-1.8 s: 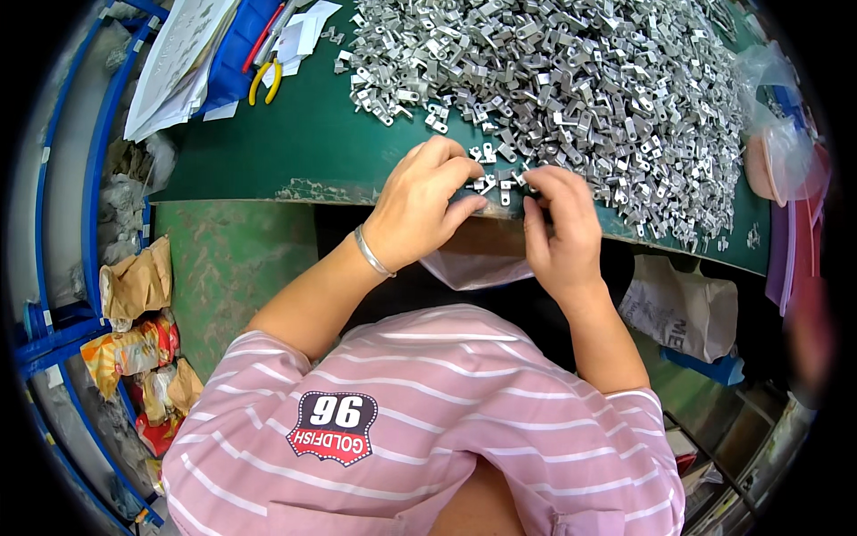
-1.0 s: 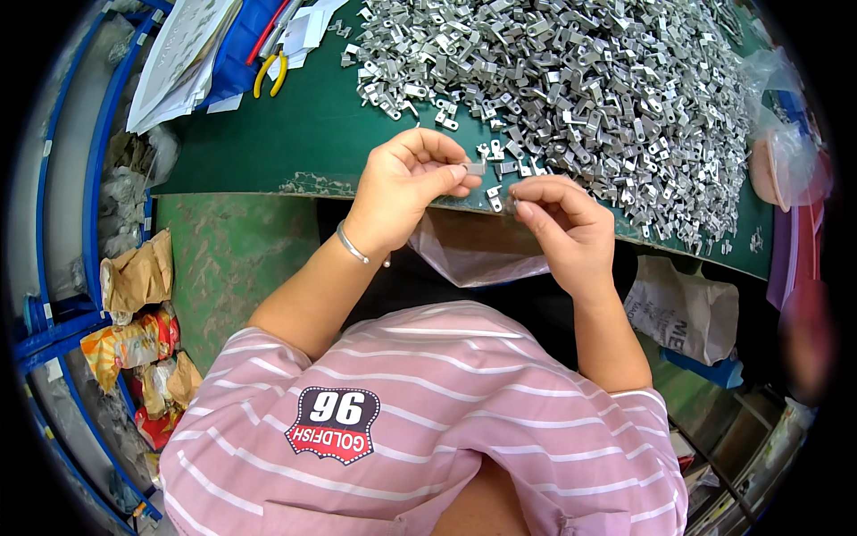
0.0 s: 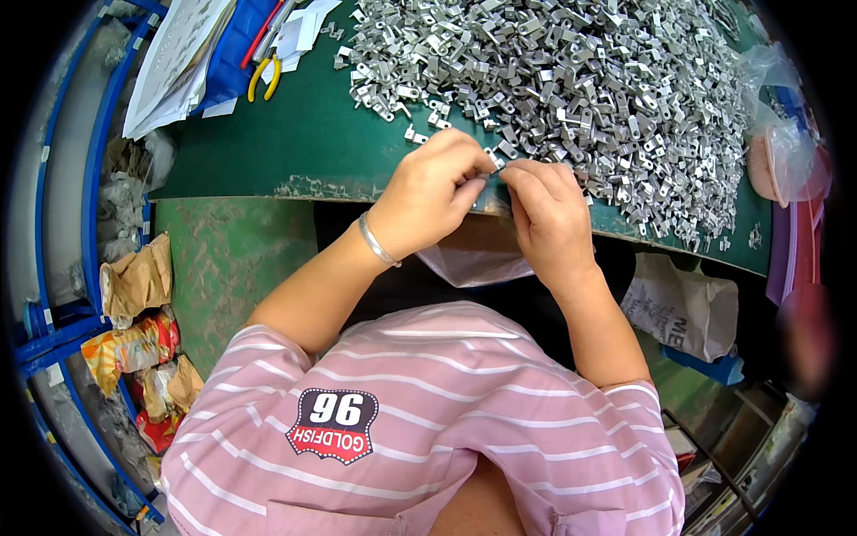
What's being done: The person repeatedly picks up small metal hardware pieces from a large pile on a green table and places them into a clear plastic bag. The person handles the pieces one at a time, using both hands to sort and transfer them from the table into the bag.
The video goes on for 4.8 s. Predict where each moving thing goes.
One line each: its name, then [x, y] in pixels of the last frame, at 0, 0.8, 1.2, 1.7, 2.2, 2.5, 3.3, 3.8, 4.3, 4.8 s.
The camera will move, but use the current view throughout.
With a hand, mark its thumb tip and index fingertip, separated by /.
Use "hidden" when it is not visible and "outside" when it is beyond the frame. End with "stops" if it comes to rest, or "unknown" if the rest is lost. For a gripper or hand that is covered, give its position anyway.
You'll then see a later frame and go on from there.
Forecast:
small metal bracket: hidden [507, 150] [489, 178] hidden hidden hidden hidden hidden hidden hidden
small metal bracket: hidden [527, 180] [521, 221] hidden hidden hidden hidden hidden hidden hidden
small metal bracket: [415, 134] [415, 134] [415, 134] [427, 154] [425, 134] [443, 154] hidden hidden hidden hidden
small metal bracket: hidden hidden hidden hidden hidden hidden [467, 151] [467, 151] [461, 166] [470, 175]
left hand: [474, 182]/[486, 159] [487, 187]/[499, 167] [474, 173]/[481, 168] [432, 162]/[430, 142] [418, 129]/[427, 122] [431, 153]/[439, 147] [448, 165]/[450, 153] [454, 172]/[463, 162] [457, 166]/[460, 150] [456, 183]/[459, 164]
right hand: [514, 190]/[506, 172] [532, 197]/[540, 176] [534, 222]/[525, 212] [525, 213]/[513, 196] [453, 150]/[439, 107] [491, 193]/[473, 160] [514, 212]/[521, 204] [527, 202]/[522, 186] [516, 184]/[511, 165] [495, 166]/[493, 156]

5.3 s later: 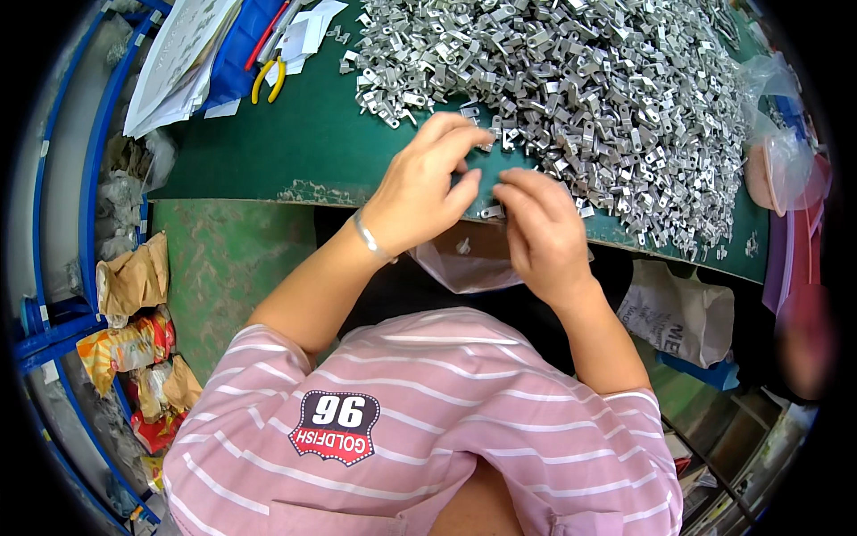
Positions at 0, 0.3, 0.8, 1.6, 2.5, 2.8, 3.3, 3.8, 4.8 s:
small metal bracket: [491, 212] [485, 251] hidden hidden hidden hidden hidden hidden hidden
small metal bracket: hidden [526, 188] [492, 217] hidden hidden hidden hidden hidden hidden
left hand: [469, 173]/[485, 153] [477, 178]/[479, 169] [451, 163]/[461, 141] [466, 193]/[475, 178] [467, 236]/[477, 235] [475, 190]/[481, 172] [485, 208]/[497, 184] [484, 221]/[502, 189] [500, 218]/[503, 197]
right hand: [512, 213]/[502, 191] [502, 274]/[488, 257] [504, 242]/[497, 224] [555, 212]/[556, 191] [523, 231]/[526, 221] [498, 218]/[500, 202] [519, 204]/[518, 179] [521, 222]/[520, 200] [527, 225]/[528, 207]

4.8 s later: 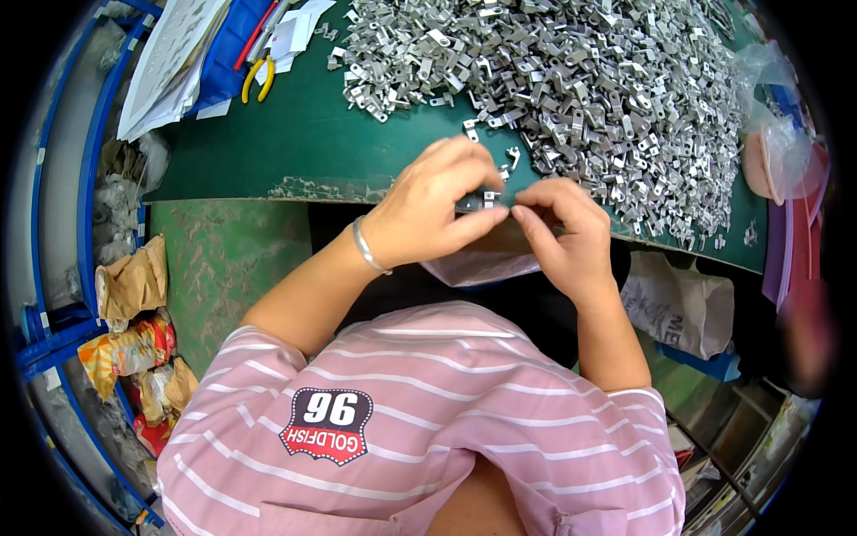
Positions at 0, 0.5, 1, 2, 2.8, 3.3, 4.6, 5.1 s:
left hand: [492, 210]/[495, 188] [477, 244]/[475, 231] [472, 50]/outside [455, 193]/[456, 153] [457, 224]/[466, 223] [451, 207]/[459, 193] [458, 221]/[468, 214] [445, 189]/[455, 166]
right hand: [520, 216]/[521, 197] [500, 219]/[498, 205] [481, 55]/outside [543, 203]/[546, 190] [492, 189]/[493, 173] [494, 205]/[488, 195] [497, 178]/[491, 146] [494, 188]/[495, 150]

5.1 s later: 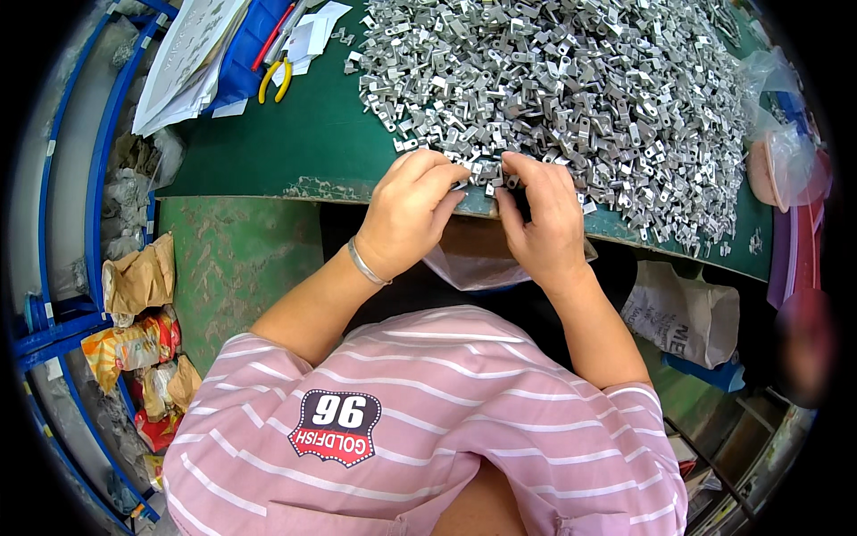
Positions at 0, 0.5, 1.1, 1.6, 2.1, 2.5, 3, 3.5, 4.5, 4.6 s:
small metal bracket: hidden hidden hidden hidden hidden [487, 199] [494, 233] hidden hidden hidden
left hand: [456, 193]/[467, 171] [455, 196]/[455, 182] [455, 189]/[462, 182] [450, 186]/[461, 177] [477, 211]/[486, 193] [475, 210]/[477, 200] [478, 228]/[483, 219] [489, 196]/[490, 181] [493, 204]/[503, 195] [492, 206]/[501, 198]
right hand: [505, 193]/[505, 155] [509, 227]/[518, 205] [517, 174]/[515, 158] [550, 238]/[554, 229] [553, 244]/[565, 231] [520, 196]/[517, 169] [518, 195]/[519, 179] [530, 194]/[529, 172] [533, 218]/[542, 195] [531, 220]/[544, 194]

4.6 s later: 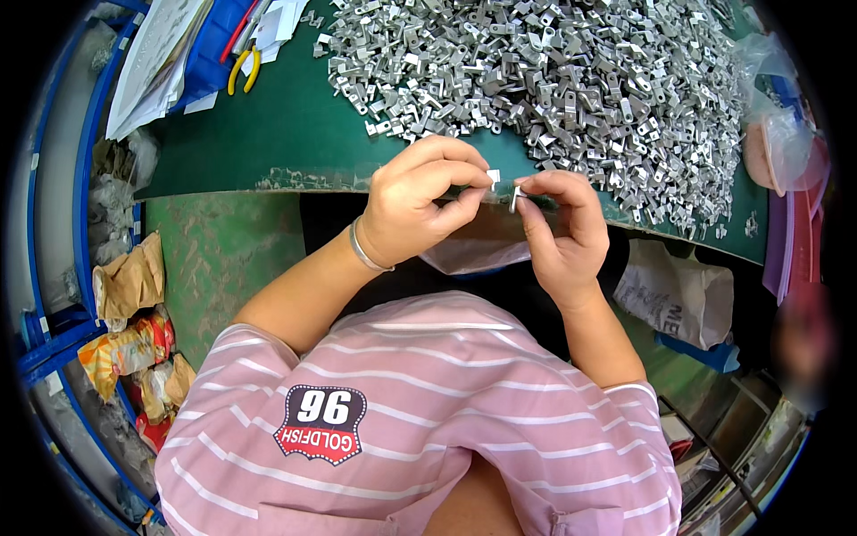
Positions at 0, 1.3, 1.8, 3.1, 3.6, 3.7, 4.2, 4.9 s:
left hand: [475, 189]/[484, 180] [434, 191]/[432, 169] [442, 178]/[445, 154] [445, 182]/[444, 162] [427, 166]/[443, 154] [425, 167]/[444, 156] [477, 201]/[487, 171] [464, 213]/[469, 190]
right hand: [518, 203]/[530, 175] [465, 179]/[454, 167] [471, 165]/[463, 148] [508, 190]/[508, 162] [505, 178]/[496, 159] [504, 176]/[493, 158] [523, 170]/[520, 153] [517, 187]/[519, 162]

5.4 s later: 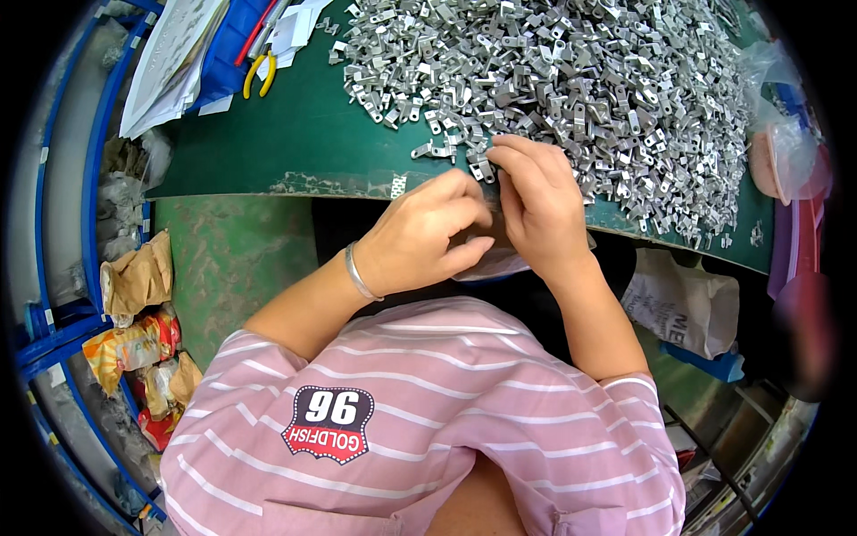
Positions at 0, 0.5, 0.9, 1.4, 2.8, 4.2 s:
left hand: [480, 229]/[483, 206] [476, 191]/[473, 177] [458, 192]/[450, 166] [446, 171]/[453, 161] [464, 219]/[467, 197] [411, 146]/[394, 95]
right hand: [507, 175]/[498, 157] [499, 194]/[501, 180] [503, 197]/[497, 184] [487, 180]/[491, 163] [493, 214]/[493, 200] [448, 173]/[423, 137]

